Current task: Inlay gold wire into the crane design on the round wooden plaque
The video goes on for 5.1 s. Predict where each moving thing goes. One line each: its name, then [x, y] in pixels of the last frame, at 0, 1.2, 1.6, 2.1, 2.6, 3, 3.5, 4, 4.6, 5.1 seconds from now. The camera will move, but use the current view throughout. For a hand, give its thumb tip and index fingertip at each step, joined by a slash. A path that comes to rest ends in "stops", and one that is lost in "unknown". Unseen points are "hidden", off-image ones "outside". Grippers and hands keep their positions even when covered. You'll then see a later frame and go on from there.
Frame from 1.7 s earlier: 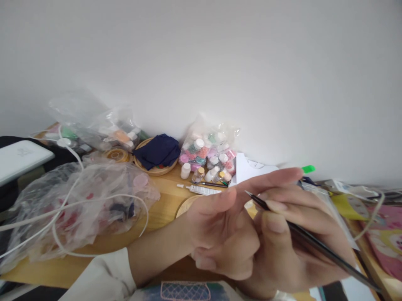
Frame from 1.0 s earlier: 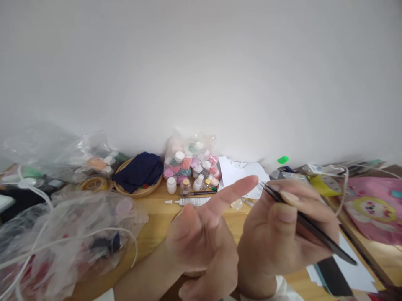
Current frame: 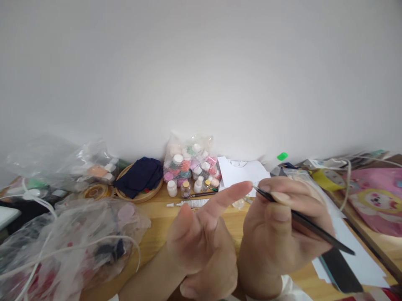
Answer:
left hand: [186, 199]/[248, 184] [187, 194]/[247, 182] [189, 195]/[250, 186] [191, 195]/[247, 182] stops

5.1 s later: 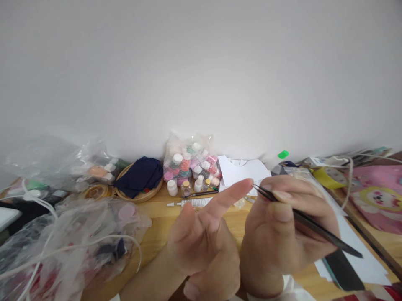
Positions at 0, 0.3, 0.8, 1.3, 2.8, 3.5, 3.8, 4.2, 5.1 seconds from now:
right hand: [271, 200]/[270, 198] [270, 199]/[272, 199] [273, 203]/[272, 201] [271, 203]/[267, 202] [274, 201]/[272, 200] [273, 202]/[273, 199] [272, 201]/[272, 201] [271, 205]/[270, 207] [269, 198]/[269, 199]

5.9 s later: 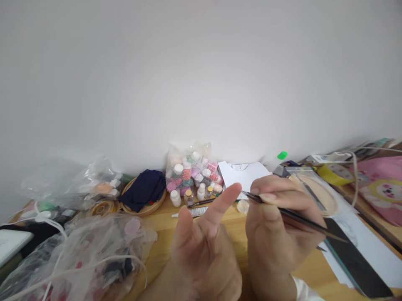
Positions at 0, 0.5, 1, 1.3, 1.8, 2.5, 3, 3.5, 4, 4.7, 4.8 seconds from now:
left hand: [192, 203]/[239, 188] [195, 204]/[242, 190] [190, 206]/[240, 192] [188, 208]/[236, 193] [191, 202]/[240, 189] [189, 201]/[239, 187] [185, 202]/[238, 189] [186, 204]/[239, 190] [184, 204]/[237, 192] [178, 210]/[233, 193] [188, 206]/[241, 193]

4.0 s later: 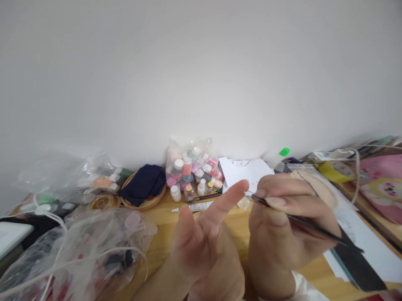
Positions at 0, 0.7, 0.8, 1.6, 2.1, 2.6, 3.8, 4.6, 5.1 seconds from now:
left hand: [185, 200]/[241, 189] [179, 206]/[237, 190] [189, 203]/[245, 191] [180, 202]/[240, 189] [179, 200]/[239, 187] [180, 201]/[241, 191] [186, 197]/[244, 186] [180, 197]/[243, 184] [184, 195]/[239, 184]
right hand: [268, 206]/[263, 209] [266, 199]/[263, 198] [268, 200]/[267, 198] [267, 200]/[265, 198] [267, 202]/[267, 200] [264, 200]/[263, 202] [263, 199]/[265, 203] [269, 199]/[265, 202] [269, 200]/[265, 201]

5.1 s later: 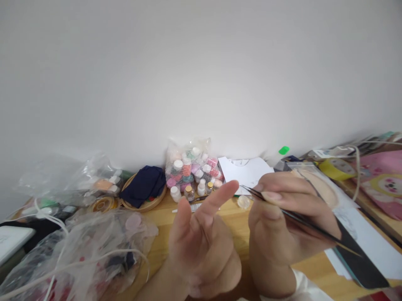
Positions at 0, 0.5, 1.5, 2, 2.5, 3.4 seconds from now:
black tweezers: [299, 220] [263, 229] [347, 213] [245, 202] [234, 209] [239, 212]
left hand: [181, 195]/[235, 183] [198, 193]/[214, 198] outside unknown
right hand: [265, 199]/[260, 199] [229, 207]/[230, 217] [314, 197]/[306, 199] [230, 205]/[232, 203] [222, 215]/[223, 214] [228, 215]/[227, 216]

